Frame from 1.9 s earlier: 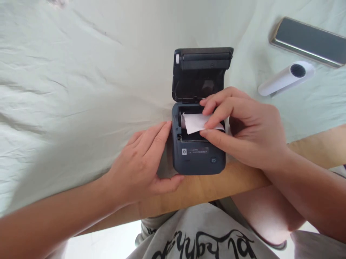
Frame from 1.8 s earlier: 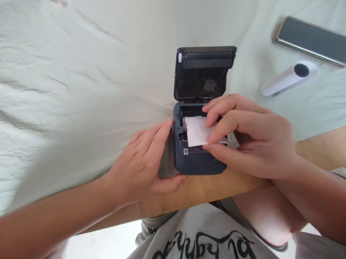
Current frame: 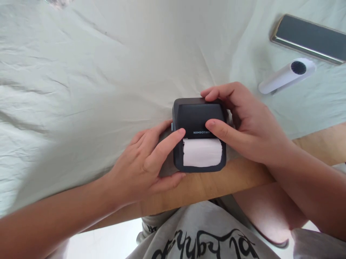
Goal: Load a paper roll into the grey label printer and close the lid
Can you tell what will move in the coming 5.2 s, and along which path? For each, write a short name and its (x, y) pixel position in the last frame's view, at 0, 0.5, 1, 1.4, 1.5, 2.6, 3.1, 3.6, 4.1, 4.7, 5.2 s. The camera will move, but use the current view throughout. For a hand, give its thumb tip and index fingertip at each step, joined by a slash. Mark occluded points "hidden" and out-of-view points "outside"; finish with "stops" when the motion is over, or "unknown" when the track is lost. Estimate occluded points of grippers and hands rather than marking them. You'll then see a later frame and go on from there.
thick white paper roll with small core: (202, 153) (202, 153) (202, 153) (202, 153) (202, 153) (202, 153) (202, 153) (202, 153) (202, 153) (200, 131) (198, 126)
left hand: (180, 167)/(186, 131) (180, 166)/(186, 129) (179, 166)/(185, 132) (181, 167)/(185, 132) (180, 167)/(185, 132) (182, 170)/(179, 117) (181, 171)/(178, 117) (184, 171)/(181, 116) (183, 168)/(182, 119) (185, 170)/(180, 119) (184, 168)/(179, 115)
right hand: (201, 125)/(199, 105) (199, 128)/(196, 105) (198, 129)/(194, 110) (200, 126)/(194, 109) (200, 126)/(194, 111) (200, 126)/(191, 110) (203, 111)/(199, 103) (208, 112)/(196, 102) (204, 137)/(197, 95) (207, 106)/(216, 112) (194, 124)/(204, 122)

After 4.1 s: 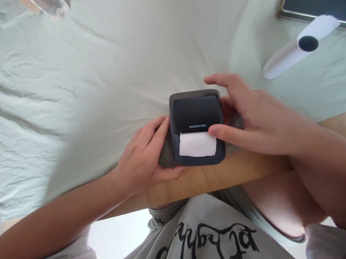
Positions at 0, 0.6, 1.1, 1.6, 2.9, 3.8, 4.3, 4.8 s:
thick white paper roll with small core: (197, 144) (197, 125) (197, 121) (289, 43) (237, 82) stops
thin white paper roll with wide black core: (293, 55) (293, 55) (293, 55) hidden (285, 59) (279, 69) (276, 74) (222, 103)
left hand: (185, 162)/(179, 114) (186, 164)/(176, 114) (185, 162)/(174, 111) (179, 158)/(172, 110) (180, 159)/(174, 110) (180, 159)/(175, 112) (179, 158)/(172, 110) (181, 162)/(175, 114)
right hand: (201, 131)/(194, 89) (201, 99)/(211, 104) (192, 118)/(202, 116) (272, 22)/(245, 46) (261, 77)/(272, 54) unknown

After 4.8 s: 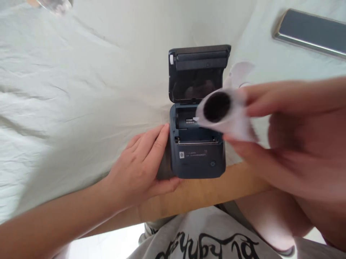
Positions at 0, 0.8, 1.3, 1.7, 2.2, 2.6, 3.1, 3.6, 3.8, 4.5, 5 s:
thin white paper roll with wide black core: (224, 115) (197, 126) (200, 141) (197, 143) (200, 159) stops
left hand: (178, 172)/(175, 123) (181, 172)/(175, 123) (178, 171)/(190, 153) (175, 171)/(188, 157) (175, 169)/(185, 140) (175, 169)/(182, 132) (172, 168)/(183, 138) (183, 172)/(170, 115) (182, 177)/(176, 121) (176, 168)/(177, 125) (185, 177)/(180, 122)
right hand: (224, 124)/(212, 123) (212, 125)/(216, 137) (217, 139)/(215, 141) (210, 120)/(209, 77) (209, 125)/(243, 151) (208, 128)/(249, 144) (208, 129)/(247, 143) (199, 125)/(245, 148) (208, 122)/(239, 143) (205, 119)/(236, 146) (208, 125)/(229, 150)

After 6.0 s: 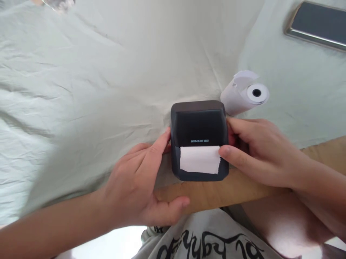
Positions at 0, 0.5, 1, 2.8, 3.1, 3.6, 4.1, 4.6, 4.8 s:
thick white paper roll with small core: (244, 95) (244, 95) (244, 95) (244, 95) (244, 95) (242, 110) (240, 113) (245, 114) (243, 116)
thin white paper roll with wide black core: (200, 160) (200, 160) (200, 160) hidden hidden (285, 71) stops
left hand: (187, 198)/(182, 122) (174, 175)/(183, 127) (168, 164)/(183, 136) (165, 162)/(174, 133) (167, 165)/(178, 132) (169, 168)/(180, 135) stops
right hand: (204, 144)/(234, 150) (205, 144)/(240, 148) (220, 106)/(263, 120) unknown

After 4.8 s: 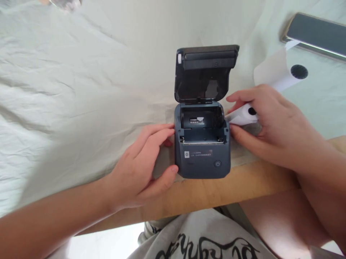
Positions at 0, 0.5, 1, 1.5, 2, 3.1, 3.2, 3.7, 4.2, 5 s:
thick white paper roll with small core: (243, 115) (242, 113) (241, 111) (218, 124) (198, 122) (203, 137) (205, 140) (205, 150) stops
left hand: (170, 164)/(183, 131) (170, 165)/(184, 133) (170, 165)/(184, 132) (170, 165)/(184, 130) (170, 165)/(183, 130) (185, 191)/(200, 155) (184, 187)/(200, 158) (179, 178)/(197, 168) (178, 175)/(191, 137) (177, 172)/(181, 121)
right hand: (230, 122)/(223, 104) (232, 125)/(221, 106) (228, 123)/(223, 101) (228, 123)/(202, 109) (215, 115)/(205, 128) (211, 147)/(212, 155) (221, 127)/(220, 123) (239, 110)/(248, 101) (207, 132)/(200, 113) (214, 135)/(207, 107)

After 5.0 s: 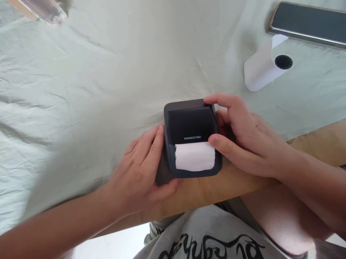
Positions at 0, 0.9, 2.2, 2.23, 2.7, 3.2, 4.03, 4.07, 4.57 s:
thick white paper roll with small core: (195, 156) (195, 156) (195, 156) (195, 156) (195, 156) (195, 156) (269, 69) (273, 73) (250, 96)
left hand: (174, 173)/(170, 123) (173, 164)/(175, 126) (153, 155)/(134, 170) (161, 163)/(134, 177) (166, 174)/(138, 195) (165, 175)/(138, 199) (164, 172)/(138, 196) (164, 172)/(137, 196) (163, 170)/(138, 191)
right hand: (204, 134)/(194, 107) (199, 138)/(190, 103) (207, 140)/(205, 104) (207, 139)/(206, 104) (222, 109)/(217, 86) (199, 111)/(203, 123) (247, 71)/(233, 76) (240, 82)/(235, 82) (228, 108)/(235, 100)

